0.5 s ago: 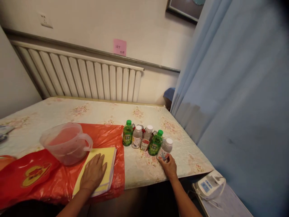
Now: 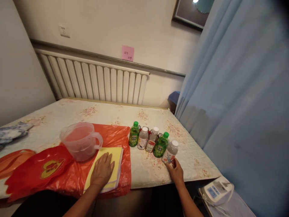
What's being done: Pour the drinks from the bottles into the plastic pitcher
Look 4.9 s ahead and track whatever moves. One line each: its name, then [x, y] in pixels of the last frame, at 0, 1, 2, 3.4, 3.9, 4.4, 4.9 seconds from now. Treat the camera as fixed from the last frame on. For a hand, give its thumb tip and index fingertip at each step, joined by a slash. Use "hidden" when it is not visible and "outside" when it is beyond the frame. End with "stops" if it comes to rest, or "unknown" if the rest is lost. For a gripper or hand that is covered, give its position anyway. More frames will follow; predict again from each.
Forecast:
left hand: [112, 161]/[112, 155] [112, 162]/[111, 155] [113, 161]/[112, 154] [112, 162]/[111, 155] [110, 161]/[109, 152] [105, 168]/[105, 150] [106, 170]/[105, 151]
right hand: [167, 162]/[171, 158] [165, 160]/[169, 159] [165, 159]/[169, 159] [168, 163]/[171, 159] [145, 168]/[146, 159] [129, 163]/[131, 145] [131, 165]/[132, 146]

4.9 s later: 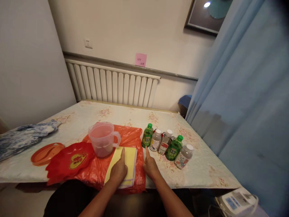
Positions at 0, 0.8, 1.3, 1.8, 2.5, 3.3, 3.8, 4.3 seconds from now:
wide clear bottle with pink and blue label: [184, 157] [184, 157] [184, 155] [161, 165] [127, 155] [123, 125] [120, 124] [117, 122]
white bottle cap: [190, 148] [190, 148] [189, 146] [159, 155] [111, 153] [100, 174] stops
left hand: [123, 166]/[122, 149] [129, 166]/[129, 157] [141, 170]/[144, 165] [156, 164]/[159, 147] [116, 151]/[116, 149] [103, 173]/[107, 168] stops
right hand: [146, 164]/[146, 146] [166, 165]/[170, 155] [180, 158]/[184, 156] [160, 173]/[162, 157] [132, 160]/[126, 150] [129, 126]/[124, 119] [125, 121]/[121, 117] [120, 118]/[115, 115]

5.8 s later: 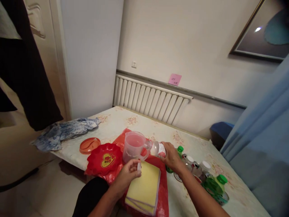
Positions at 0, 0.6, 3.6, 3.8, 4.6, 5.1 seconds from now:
wide clear bottle with pink and blue label: [158, 149] [158, 174] [119, 135] stops
green tea bottle: [214, 187] [214, 187] hidden [211, 187] [178, 194] [164, 154]
white bottle cap: [139, 168] [148, 168] [120, 126] stops
green bottle cap: [222, 179] [222, 179] hidden [222, 176] [182, 175] [143, 174]
left hand: [142, 172]/[140, 164] [148, 174]/[153, 164] [138, 183]/[137, 181] [140, 185]/[139, 182] [172, 186]/[180, 183] [146, 177]/[147, 170]
right hand: [162, 155]/[159, 144] [164, 181]/[160, 168] unknown

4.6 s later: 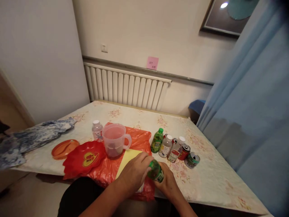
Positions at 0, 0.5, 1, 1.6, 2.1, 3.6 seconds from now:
green tea bottle: [156, 171] [141, 141] [133, 126] [128, 122] [126, 121] [136, 154]
green bottle cap: [158, 155] [114, 167] [107, 178] [108, 178] [108, 179] [119, 154]
left hand: [149, 167]/[155, 162] [123, 167]/[125, 160] [116, 180]/[119, 171] [116, 180]/[120, 171] [115, 181]/[120, 172] [121, 157]/[124, 150]
right hand: [156, 175]/[154, 165] [148, 146]/[144, 136] [143, 125]/[136, 120] [132, 119]/[129, 117] [128, 119]/[126, 118] [143, 157]/[138, 149]

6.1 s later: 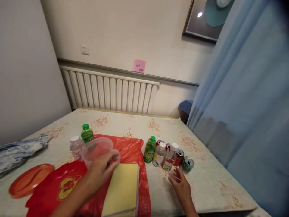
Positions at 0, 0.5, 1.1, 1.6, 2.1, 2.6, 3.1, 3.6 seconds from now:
slim clear bottle with red and white label: [170, 158] [170, 157] [160, 172] [137, 180] [127, 145] [120, 136] [115, 136] [117, 143]
white bottle cap: [175, 146] [173, 146] [157, 161] [117, 184] [84, 213] [81, 214] [81, 214] [79, 209]
left hand: [117, 161]/[119, 157] [127, 196]/[131, 189] [141, 187]/[142, 166] [124, 180]/[124, 175] [100, 201]/[102, 196] [96, 206]/[100, 193] [96, 208]/[100, 190] [94, 204]/[98, 187]
right hand: [171, 175]/[175, 167] [165, 160]/[173, 157] [157, 182]/[160, 167] [139, 190]/[138, 171] [135, 147]/[129, 138] [130, 134]/[121, 130] [119, 131]/[115, 130] [126, 142]/[121, 136]

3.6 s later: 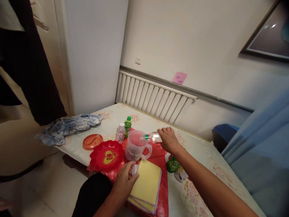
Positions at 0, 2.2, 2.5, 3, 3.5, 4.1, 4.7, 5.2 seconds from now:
slim clear bottle with red and white label: [157, 137] [137, 122] [133, 119] [133, 121] [136, 121] stops
clear bottle with white and yellow label: [182, 174] [182, 174] [182, 174] [182, 174] [182, 174] [187, 169] [185, 174] [175, 186]
white bottle cap: [135, 170] [139, 114] [134, 113] [135, 115] stops
right hand: [162, 140]/[158, 133] [136, 128]/[138, 123] [130, 127]/[133, 122] [132, 130]/[135, 123] [149, 142]/[151, 137] [181, 168]/[190, 170] [178, 173]/[184, 174] [170, 191]/[173, 179]

